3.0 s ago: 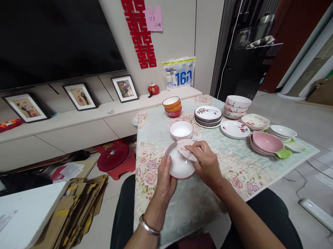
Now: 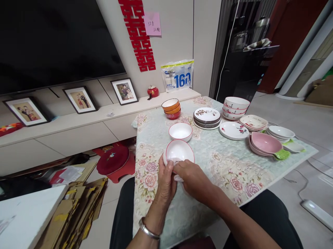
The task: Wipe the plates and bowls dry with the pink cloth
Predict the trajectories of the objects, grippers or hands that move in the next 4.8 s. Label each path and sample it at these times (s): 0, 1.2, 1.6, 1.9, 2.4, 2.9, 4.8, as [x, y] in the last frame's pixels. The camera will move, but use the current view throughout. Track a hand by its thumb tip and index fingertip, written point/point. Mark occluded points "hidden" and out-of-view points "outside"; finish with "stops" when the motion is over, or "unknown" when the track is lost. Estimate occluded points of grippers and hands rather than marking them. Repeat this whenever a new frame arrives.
white bowl with red rim: [180, 155] hidden hidden hidden [181, 163] [185, 166] [187, 166]
pink cloth: [177, 173] [177, 179] [189, 165] [186, 175] [201, 173] [203, 178] [204, 179]
right hand: [180, 174]/[174, 174] [179, 178]/[173, 180] [194, 164]/[187, 167] [185, 176]/[183, 180] [194, 150]/[192, 155] [190, 159]/[187, 155] [196, 158]/[193, 158]

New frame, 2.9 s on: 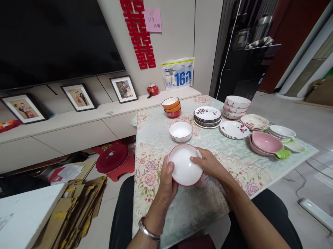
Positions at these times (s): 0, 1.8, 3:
white bowl with red rim: [185, 165] [187, 165] [195, 150]
pink cloth: [203, 177] [204, 178] [220, 173]
right hand: [191, 158]/[187, 154] [196, 157]/[193, 157] [209, 160]/[207, 161]

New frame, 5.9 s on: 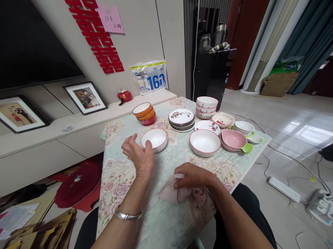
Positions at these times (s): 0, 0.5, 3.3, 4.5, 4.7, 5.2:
white bowl with red rim: [155, 140] [154, 140] hidden [158, 156] stops
pink cloth: [180, 190] [175, 187] [162, 187] [160, 183] [159, 181] hidden
left hand: [148, 141]/[138, 134] [155, 149]/[152, 144] unknown
right hand: [176, 188]/[180, 184] [168, 180]/[173, 178] [160, 175]/[152, 176] stops

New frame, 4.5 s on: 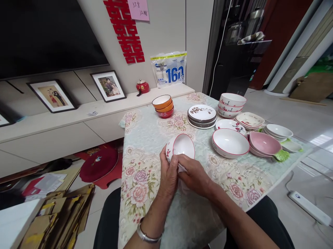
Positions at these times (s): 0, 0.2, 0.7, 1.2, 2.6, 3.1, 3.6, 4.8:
pink cloth: [183, 177] [179, 175] hidden hidden [184, 172] [185, 174] [184, 179] [185, 148]
right hand: [180, 170]/[172, 167] [181, 169]/[172, 167] [179, 169]/[172, 167] [179, 170]/[172, 168] [184, 167]/[174, 155] [178, 165]/[174, 155] [178, 163]/[172, 158] [187, 154]/[183, 143]

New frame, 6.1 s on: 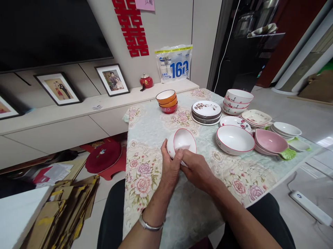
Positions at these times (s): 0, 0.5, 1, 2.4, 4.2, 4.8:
pink cloth: [184, 149] [184, 146] [185, 145] [182, 145] [186, 144] [192, 159]
right hand: [181, 162]/[176, 162] [183, 160]/[177, 160] [185, 160]/[178, 161] [184, 163]/[175, 162] [187, 156]/[179, 153] [193, 159]/[185, 155]

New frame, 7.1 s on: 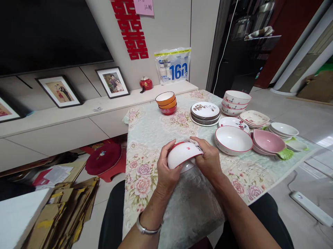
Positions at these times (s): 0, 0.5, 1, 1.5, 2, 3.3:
pink cloth: [194, 160] [192, 158] [194, 142] [191, 158] [192, 142] [191, 158]
left hand: [183, 160]/[174, 141] [182, 155]/[174, 141] [184, 158]/[174, 142] [182, 154]/[175, 141] [184, 159]/[177, 142] [174, 151]/[170, 143]

